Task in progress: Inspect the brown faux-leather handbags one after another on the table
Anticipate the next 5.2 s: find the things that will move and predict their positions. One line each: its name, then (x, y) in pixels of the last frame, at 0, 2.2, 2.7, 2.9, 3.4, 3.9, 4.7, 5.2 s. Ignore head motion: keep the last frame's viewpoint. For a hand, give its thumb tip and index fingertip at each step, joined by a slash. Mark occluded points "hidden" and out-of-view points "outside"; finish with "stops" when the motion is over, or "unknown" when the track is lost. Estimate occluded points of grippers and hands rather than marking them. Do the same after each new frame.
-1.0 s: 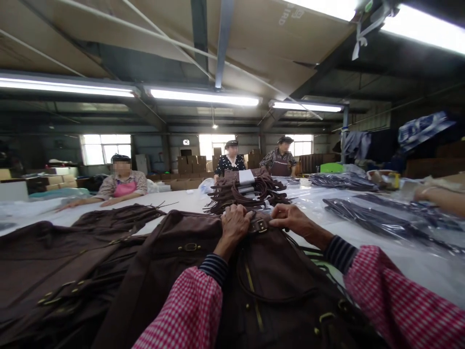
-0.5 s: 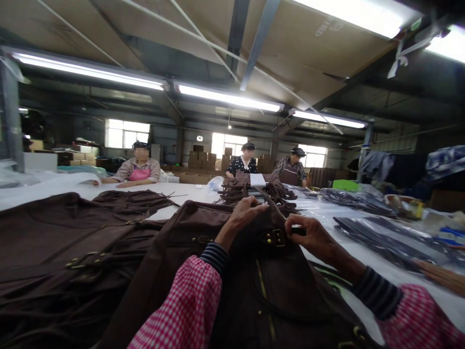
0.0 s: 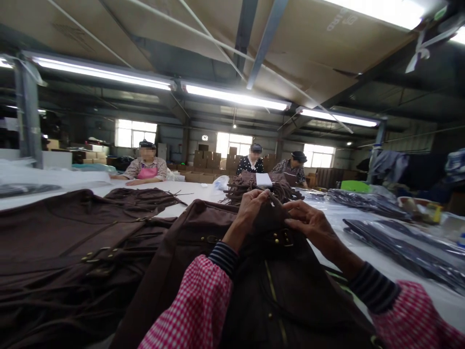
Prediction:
brown faux-leather handbag: (262, 276) (293, 311) (282, 303) (283, 310) (287, 320) (285, 343) (255, 331) (253, 322)
left hand: (270, 189)/(269, 201) (321, 265)/(350, 279) (314, 271)/(329, 279) (309, 262)/(322, 269) (316, 278)/(325, 283) (303, 310)/(294, 298) (308, 302)/(287, 301) (285, 264)/(292, 258)
right hand: (283, 220)/(283, 210) (387, 342)/(395, 348) (334, 273)/(332, 280) (331, 284)/(327, 282) (330, 288)/(327, 284) (326, 293)/(310, 278) (282, 244)/(275, 245) (283, 250)/(274, 239)

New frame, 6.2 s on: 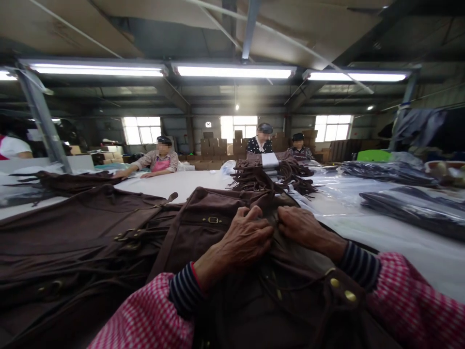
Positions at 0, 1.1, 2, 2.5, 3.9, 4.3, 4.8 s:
brown faux-leather handbag: (262, 281) (253, 238) (266, 285) (267, 286) (279, 264) (282, 264) (280, 269)
left hand: (272, 241)/(268, 240) (258, 229)/(269, 233) (271, 238)/(268, 239) (271, 238)/(268, 238) (277, 226)/(282, 237) (273, 231)/(281, 235) (277, 232)/(277, 236)
right hand: (283, 224)/(280, 222) (272, 222)/(274, 223) (282, 220)/(277, 219) (283, 219)/(276, 216) (308, 247)/(308, 255) (302, 243)/(301, 245) (377, 258)/(361, 254)

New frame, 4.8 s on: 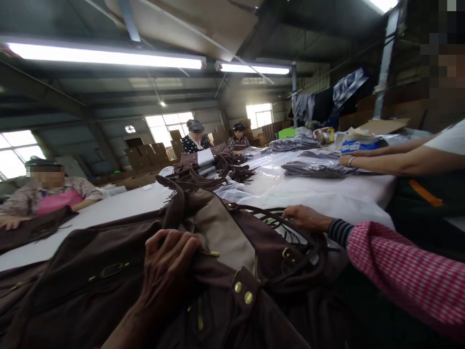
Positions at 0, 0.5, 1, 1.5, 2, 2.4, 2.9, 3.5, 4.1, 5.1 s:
brown faux-leather handbag: (203, 291) (205, 288) (205, 279) (202, 297) (191, 312) (195, 313) (194, 307) (197, 308) (194, 310) (197, 304)
small light-green card: hidden hidden (289, 212) (276, 198) (200, 235) (202, 241) (210, 247) hidden hidden hidden
left hand: (196, 249)/(200, 251) (196, 250)/(201, 250) (196, 249)/(202, 247) (194, 251)/(202, 253) (188, 256)/(197, 254) (190, 254)/(202, 251) (184, 254)/(197, 254) (184, 254)/(196, 255) (188, 256)/(196, 263) (183, 267)/(196, 259)
right hand: (294, 219)/(285, 221) (293, 223)/(290, 223) (297, 214)/(298, 213) (279, 197)/(283, 200) (202, 236)/(202, 232) (204, 245)/(205, 239) (212, 244)/(211, 248) (215, 241)/(215, 244) (232, 250)/(231, 249) (228, 250)/(227, 253)

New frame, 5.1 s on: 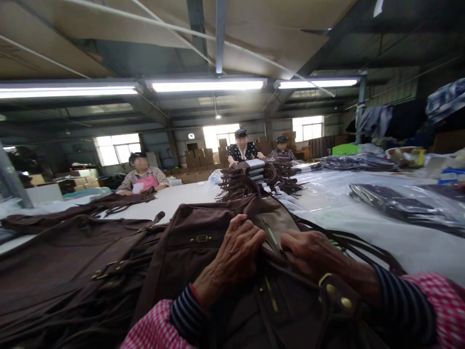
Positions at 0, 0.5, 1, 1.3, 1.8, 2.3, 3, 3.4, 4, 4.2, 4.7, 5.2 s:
brown faux-leather handbag: (262, 286) (259, 280) (255, 279) (257, 275) (257, 265) (251, 256) (255, 270) (255, 267) (256, 259) (252, 257) (256, 263) (258, 264)
left hand: (251, 250)/(262, 247) (279, 236)/(270, 229) (254, 226)/(255, 220) (257, 223)/(263, 220) (257, 215)/(254, 217) (250, 214)/(246, 215) (258, 216)/(250, 218) (258, 216)/(252, 219) (258, 216)/(251, 217) (257, 216)/(249, 217) (257, 216)/(251, 219) (258, 216)/(253, 222)
right hand: (289, 250)/(288, 253) (272, 226)/(271, 229) (265, 222)/(264, 224) (265, 219)/(261, 222) (324, 215)/(317, 214) (357, 242)/(344, 240) (361, 255)/(366, 261) (364, 252)/(371, 259) (414, 254)/(409, 257) (384, 247)/(378, 251) (378, 238)/(374, 244) (327, 212)/(325, 214)

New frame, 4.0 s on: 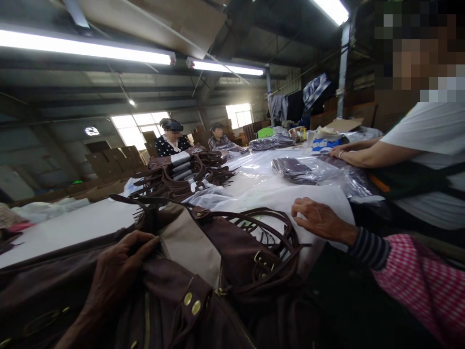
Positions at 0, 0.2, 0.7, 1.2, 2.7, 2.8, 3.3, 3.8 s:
brown faux-leather handbag: (160, 301) (155, 300) (161, 306) (160, 309) (156, 290) (155, 290) (154, 289) (158, 296)
left hand: (159, 240)/(155, 242) (158, 240)/(154, 243) (158, 240)/(156, 245) (158, 241)/(156, 248) (158, 244)/(154, 253) stops
right hand: (298, 217)/(296, 220) (282, 219)/(280, 222) (279, 211)/(278, 216) (243, 202)/(242, 204) (219, 209)/(216, 212) (215, 211)/(211, 214) (214, 211)/(213, 215) (228, 209)/(227, 213)

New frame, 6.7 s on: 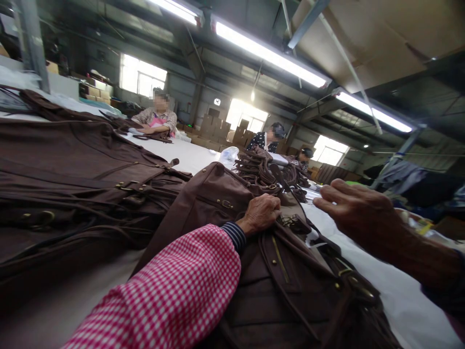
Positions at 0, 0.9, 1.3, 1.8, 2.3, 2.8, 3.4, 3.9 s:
right hand: (336, 204)/(322, 210) (333, 208)/(320, 214) (333, 205)/(318, 211) (325, 203)/(319, 213) (304, 214)/(305, 223) (297, 216)/(295, 222) (300, 217)/(294, 214) (297, 219)/(291, 214)

